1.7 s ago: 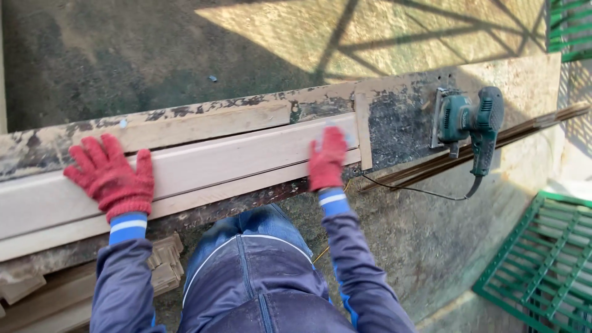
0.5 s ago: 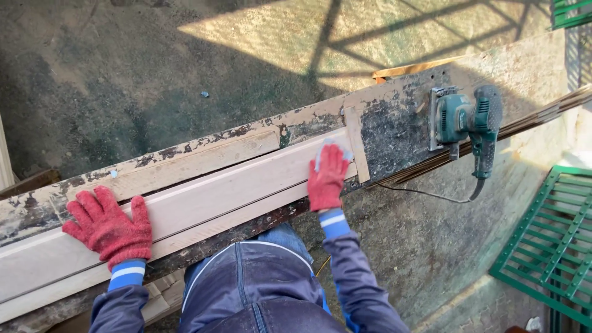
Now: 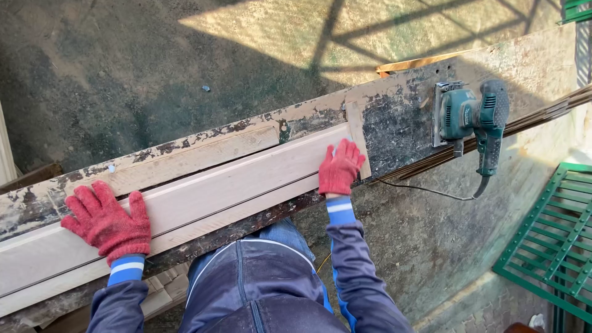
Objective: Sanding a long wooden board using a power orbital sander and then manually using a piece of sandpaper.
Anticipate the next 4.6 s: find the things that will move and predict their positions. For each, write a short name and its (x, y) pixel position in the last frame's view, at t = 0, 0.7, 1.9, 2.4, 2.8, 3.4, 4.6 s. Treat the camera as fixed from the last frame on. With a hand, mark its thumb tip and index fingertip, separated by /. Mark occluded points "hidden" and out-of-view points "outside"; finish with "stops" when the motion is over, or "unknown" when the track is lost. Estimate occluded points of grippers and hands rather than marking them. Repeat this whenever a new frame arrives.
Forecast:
small blue-grey piece of sandpaper: (316, 149) (292, 158) (322, 173) (254, 179) (262, 178) (249, 179) (257, 184)
left hand: (137, 194)/(95, 184) (137, 196)/(96, 184) (139, 195)/(97, 185) (140, 198)/(98, 188) (140, 200)/(100, 189) (136, 203)/(94, 192) outside
right hand: (330, 146)/(344, 137) (269, 177)/(281, 150) (307, 181)/(320, 160) (248, 206)/(244, 177) (243, 209)/(245, 181) (235, 214)/(232, 186) (236, 206)/(246, 182)

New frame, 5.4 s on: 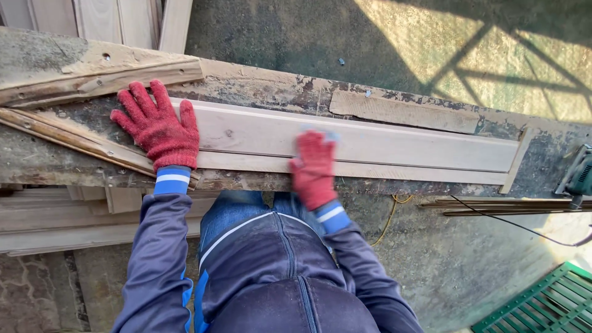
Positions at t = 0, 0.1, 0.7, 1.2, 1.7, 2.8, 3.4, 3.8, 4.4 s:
small blue-grey piece of sandpaper: (320, 139) (298, 142) (350, 147) (297, 124) (301, 123) (399, 143) (381, 146) (416, 157) (416, 151)
left hand: (188, 102)/(154, 85) (188, 102)/(154, 84) (190, 103)/(155, 80) (189, 102)/(155, 78) (189, 100)/(154, 75) (302, 152)/(273, 134) (304, 152)/(272, 133) stops
right hand: (295, 163)/(306, 135) (280, 170)/(286, 142) (328, 167)/(334, 145) (280, 156)/(285, 126) (283, 152)/(289, 123) (379, 169)/(383, 146) (369, 177)/(367, 156) (394, 182)/(389, 163) (392, 177)/(392, 157)

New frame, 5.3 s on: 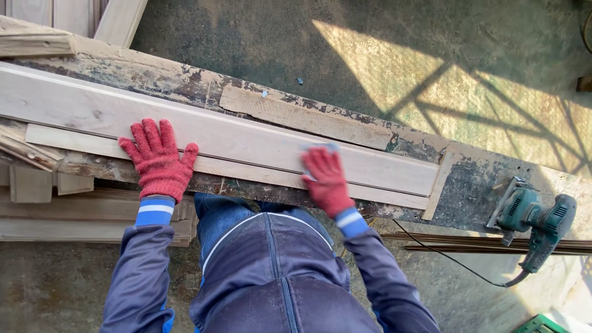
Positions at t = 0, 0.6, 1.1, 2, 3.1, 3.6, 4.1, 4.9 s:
small blue-grey piece of sandpaper: (322, 152) (346, 167) (356, 158) (385, 165) (432, 180) (450, 169) (420, 181) (380, 169)
right hand: (299, 179)/(302, 156) (325, 187)/(327, 167) (333, 176)/(343, 153) (358, 171)/(371, 155) (405, 170)/(426, 165) (425, 166)/(432, 163) (396, 182)/(408, 171) (362, 177)/(373, 158)

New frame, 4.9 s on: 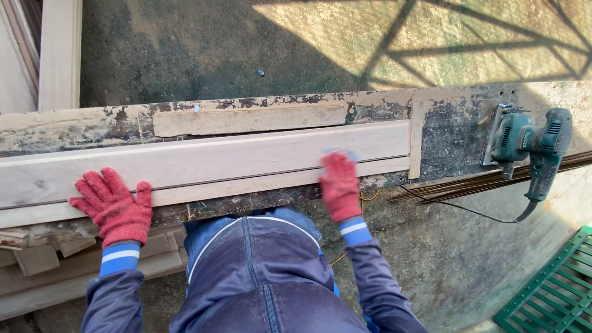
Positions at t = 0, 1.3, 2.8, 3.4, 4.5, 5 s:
small blue-grey piece of sandpaper: (340, 156) (180, 165) outside outside outside outside
left hand: (145, 180)/(102, 165) (97, 201)/(56, 188) outside outside outside outside
right hand: (325, 169)/(331, 147) (189, 205)/(175, 185) outside outside outside outside

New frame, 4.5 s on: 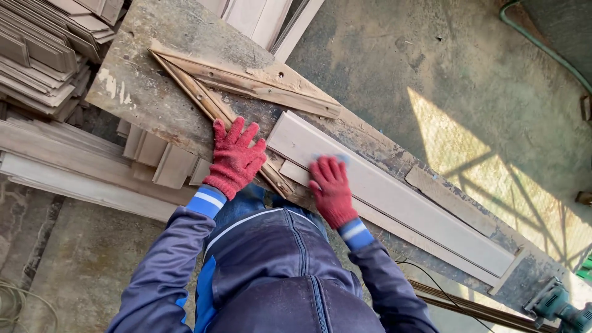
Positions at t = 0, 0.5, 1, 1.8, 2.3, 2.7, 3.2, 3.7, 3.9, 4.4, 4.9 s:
small blue-grey piece of sandpaper: (331, 163) (316, 152) (305, 149) (306, 147) (358, 175) (307, 134) (288, 121) (356, 166) (286, 116) (335, 157) (332, 155)
right hand: (305, 184)/(307, 163) (294, 181)/(292, 160) (285, 180)/(283, 158) (280, 176)/(282, 154) (330, 191)/(336, 171) (284, 165)/(285, 143) (268, 152)/(272, 128) (327, 182)/(335, 162) (265, 147)/(267, 124) (315, 186)/(313, 164) (321, 192)/(313, 168)

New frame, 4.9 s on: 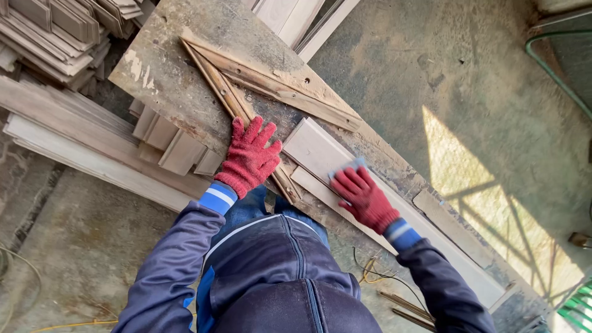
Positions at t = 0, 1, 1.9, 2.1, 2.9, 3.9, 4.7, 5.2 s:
small blue-grey piece of sandpaper: (349, 168) (277, 139) (385, 207) (425, 247) (415, 257) (413, 258) (351, 215) (375, 220)
long pale wooden board: (394, 213) (394, 213) (395, 225) (396, 225) (389, 235) (391, 240) (392, 243) (391, 238)
left hand: (278, 160)/(279, 146) (237, 179)/(225, 166) (281, 153)/(276, 136) (293, 155)/(288, 137) (273, 140)/(257, 145) (319, 180)/(312, 154) (318, 181)/(312, 154) (317, 177)/(309, 149)
right hand: (332, 203)/(328, 178) (268, 182)/(261, 152) (354, 212)/(370, 197) (399, 235)/(418, 230) (391, 247)/(405, 237) (383, 249)/(399, 238) (331, 237)/(339, 215) (346, 229)/(360, 211)

